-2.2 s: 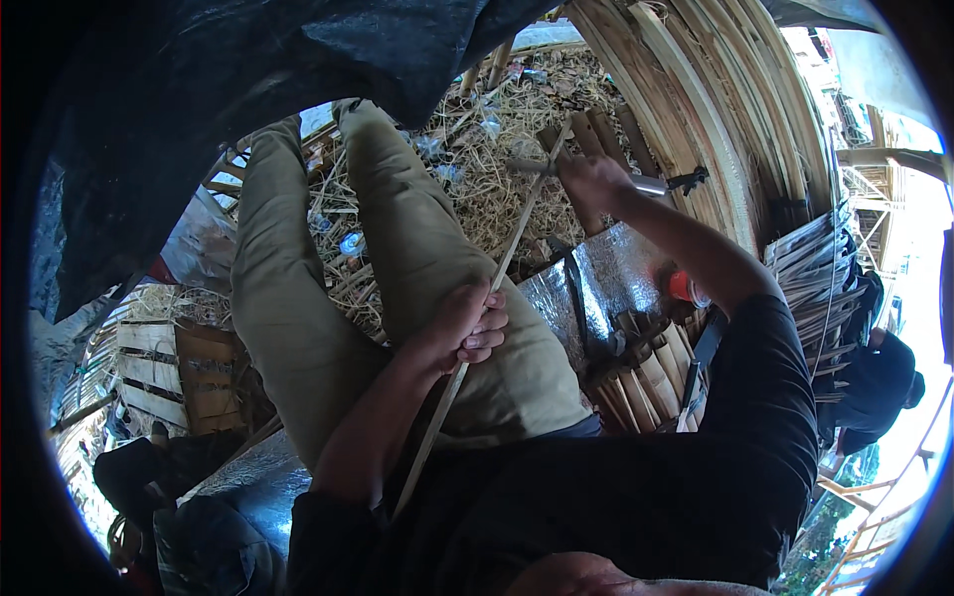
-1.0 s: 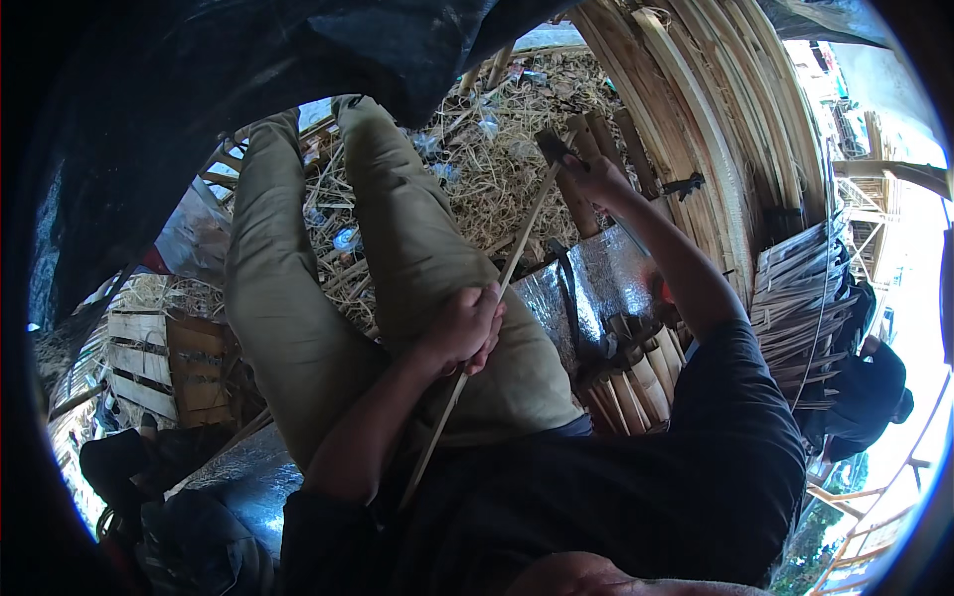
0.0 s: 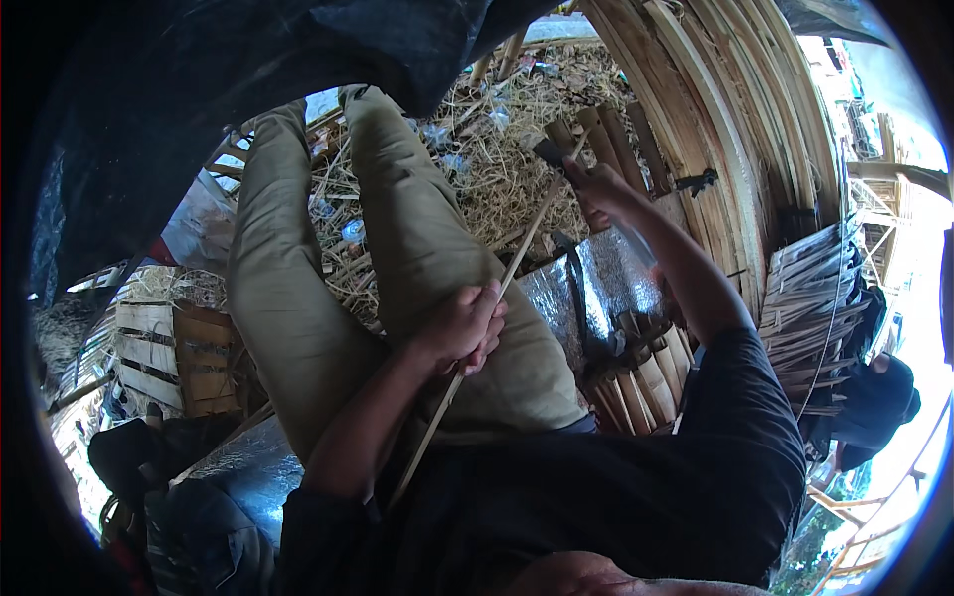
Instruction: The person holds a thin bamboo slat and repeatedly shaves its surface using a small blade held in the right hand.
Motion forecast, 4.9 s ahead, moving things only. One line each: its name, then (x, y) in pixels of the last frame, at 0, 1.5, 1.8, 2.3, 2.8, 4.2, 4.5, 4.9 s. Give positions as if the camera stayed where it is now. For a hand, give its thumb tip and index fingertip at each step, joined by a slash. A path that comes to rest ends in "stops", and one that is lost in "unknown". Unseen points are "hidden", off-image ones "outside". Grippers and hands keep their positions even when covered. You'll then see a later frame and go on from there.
flat-bladed metal knife: (586, 183) (554, 216) (578, 198) (582, 190) (587, 191) (583, 196) (586, 201) (564, 223)
right hand: (575, 158)/(591, 196) (542, 184)/(561, 214) (564, 169)/(578, 202) (572, 159)/(585, 198) (568, 157)/(584, 193) (560, 182)/(581, 217) (566, 186)/(581, 228) (547, 199)/(566, 237)

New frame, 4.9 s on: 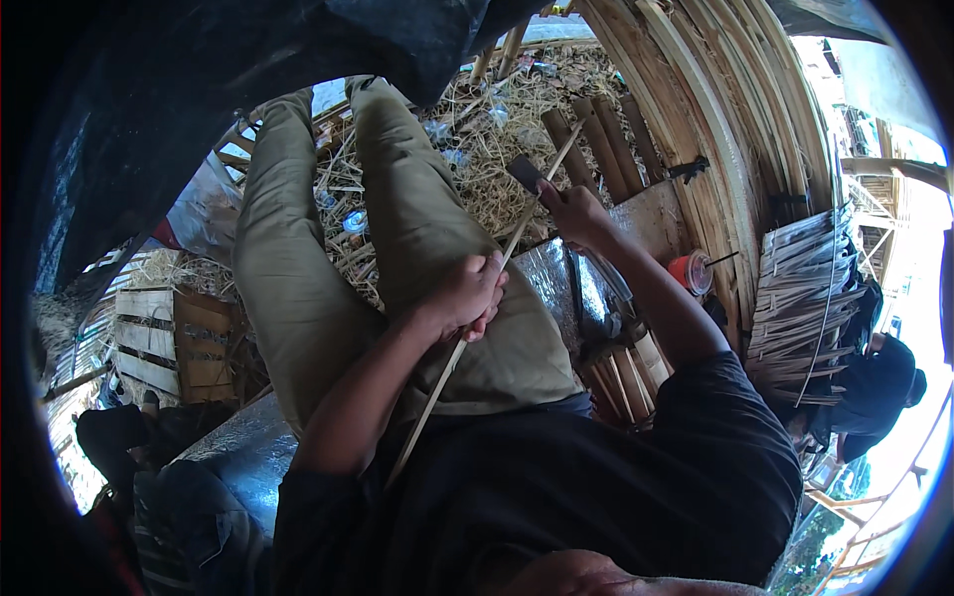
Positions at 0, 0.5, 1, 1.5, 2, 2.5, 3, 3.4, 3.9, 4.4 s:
thin bamboo slat: (507, 255) (509, 255) (514, 251) (514, 247) (507, 245) (509, 248) (514, 275) (533, 278) (527, 269) (520, 271)
flat-bladed metal knife: (559, 206) (563, 210) (567, 205) (579, 217) (592, 228) (571, 223) (579, 220) (609, 229) (602, 216) (596, 213)
left hand: (503, 254)/(500, 287) (505, 255)/(501, 288) (510, 246)/(507, 278) (511, 240)/(510, 268) (506, 236)/(506, 269) (508, 240)/(509, 271) (494, 260)/(508, 246) (483, 253)/(493, 231) (551, 159)/(517, 168) (677, 522)/(668, 463)
right hand: (543, 181)/(562, 219) (550, 187)/(564, 225) (539, 190)/(558, 228) (572, 198)/(584, 252) (574, 201)/(582, 226) (551, 199)/(549, 220) (561, 210)/(559, 219) (586, 220)/(589, 235) (581, 212)/(580, 221) (579, 203)/(577, 213)

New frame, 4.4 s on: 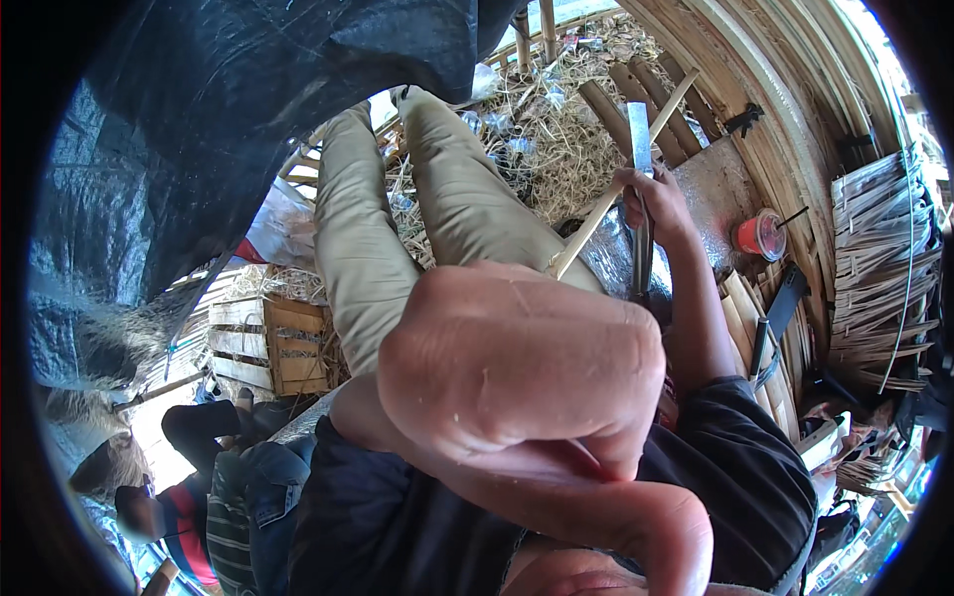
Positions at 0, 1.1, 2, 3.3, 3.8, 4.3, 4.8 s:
thin bamboo slat: (572, 249) (577, 238) (544, 218) stops
flat-bladed metal knife: (642, 179) (644, 178) (629, 139) (609, 146) (601, 155) (615, 150) (608, 154)
left hand: (612, 541)/(607, 463) (529, 190)/(533, 200) (534, 227)/(543, 247) (529, 239)/(536, 268) (531, 237)/(539, 267) (540, 238)/(542, 263) (542, 230)/(546, 255)
right hand: (622, 171)/(624, 182) (621, 173)/(623, 182) (629, 119)/(618, 126) (592, 142)/(615, 165) (588, 150)/(610, 174) (597, 146)/(623, 167) (590, 150)/(616, 176)

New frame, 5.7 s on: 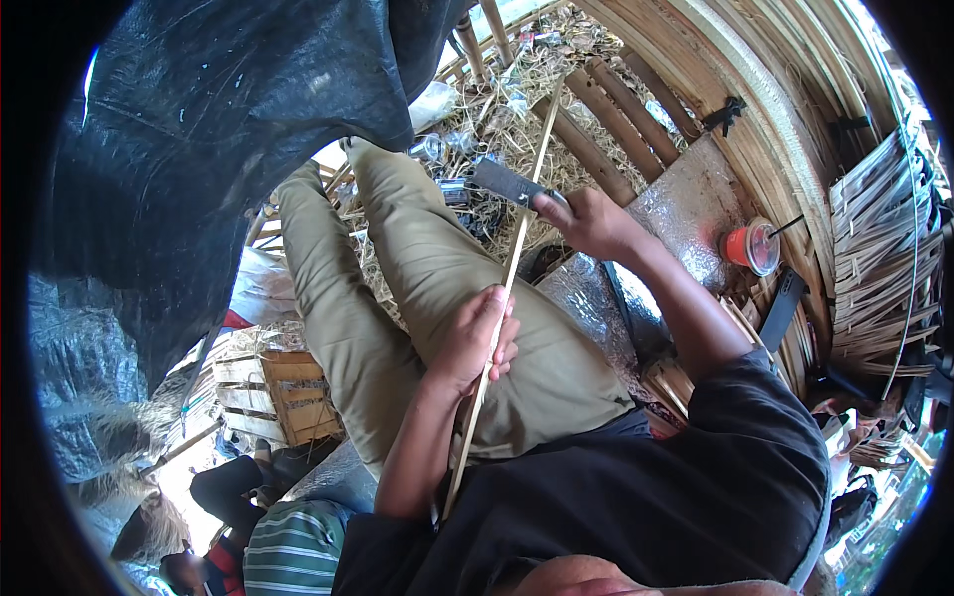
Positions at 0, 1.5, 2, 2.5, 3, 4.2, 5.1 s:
flat-bladed metal knife: (553, 203) (573, 165) (576, 177) (564, 179) (564, 183) (552, 202) (562, 185)
right hand: (544, 195)/(574, 223) (556, 165)/(579, 180) (554, 168)/(584, 192) (548, 173)/(577, 205) (544, 174)/(578, 209) (547, 173)/(567, 213) (545, 170)/(564, 214)

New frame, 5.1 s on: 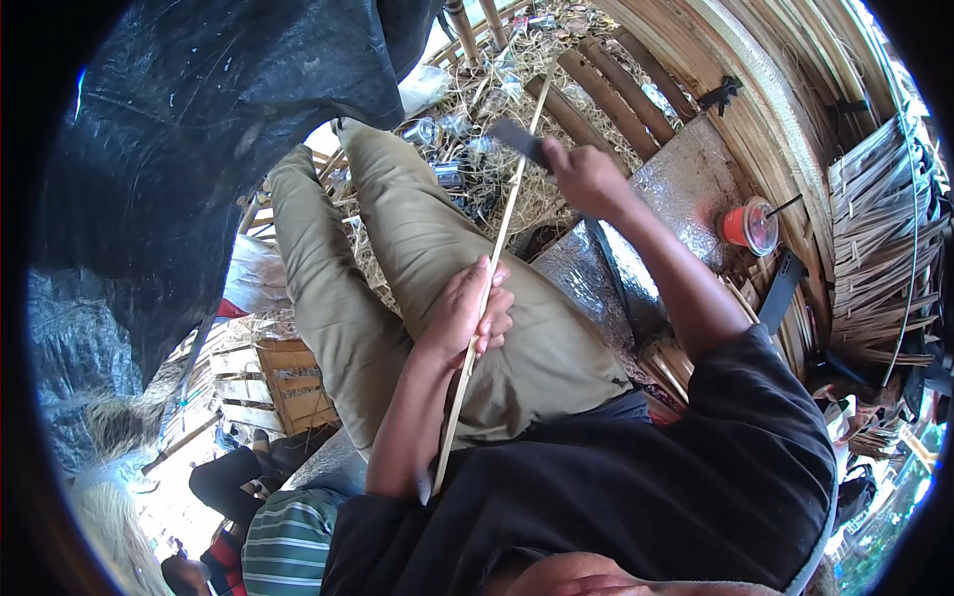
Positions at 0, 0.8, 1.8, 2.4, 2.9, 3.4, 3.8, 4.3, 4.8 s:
flat-bladed metal knife: (558, 162) (540, 188) (548, 211) (556, 169) (575, 147) (540, 183) (525, 199) (544, 179) (539, 177)
right hand: (539, 147)/(559, 193) (528, 162)/(547, 206) (519, 176)/(562, 228) (568, 137)/(559, 184) (552, 140)/(578, 163) (531, 157)/(553, 203) (523, 169)/(545, 214) (532, 157)/(551, 201) (524, 162)/(547, 204)

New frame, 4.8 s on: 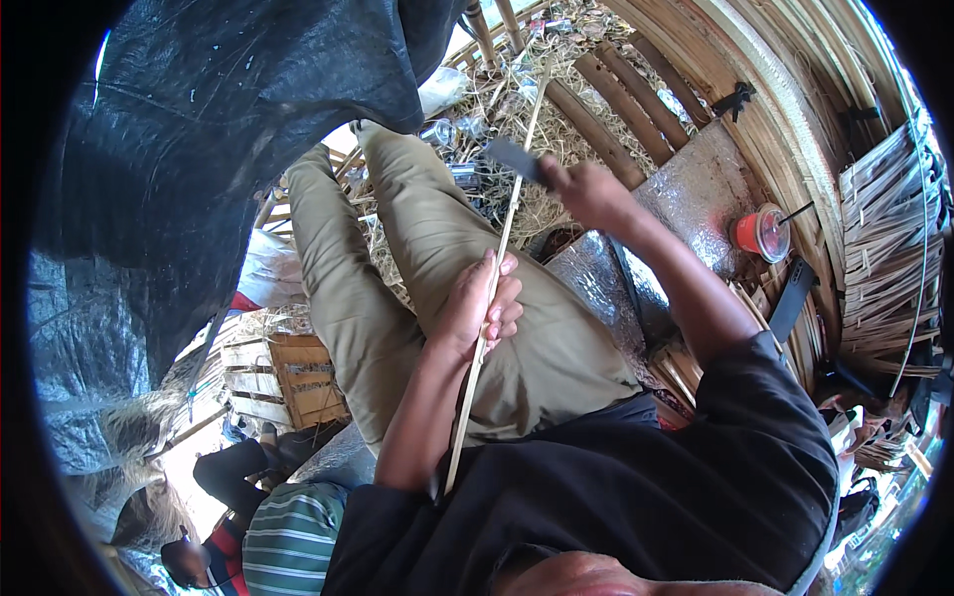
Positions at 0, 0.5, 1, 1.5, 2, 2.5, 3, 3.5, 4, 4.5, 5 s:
thin bamboo slat: (502, 246) (502, 246) (496, 250) (506, 250) (503, 251) (511, 246) (521, 244) (511, 249) stops
flat-bladed metal knife: (556, 180) (540, 194) (533, 217) (540, 223) (589, 191) (548, 185) (579, 151) (556, 198) (578, 163) (567, 167) (562, 171)
left hand: (493, 247)/(508, 276) (489, 247)/(506, 275) (489, 248)/(505, 273) (497, 246)/(512, 271) (494, 246)/(510, 271) (498, 246)/(520, 273) (505, 262)/(539, 274) (498, 257)/(524, 249) stops
right hand: (542, 164)/(563, 207) (533, 173)/(551, 219) (521, 202)/(548, 235) (509, 213)/(562, 249) (585, 132)/(577, 180) (513, 202)/(530, 213) (555, 140)/(562, 165) (537, 181)/(570, 217) (556, 142)/(577, 186) (556, 145)/(573, 189) (534, 164)/(571, 204)

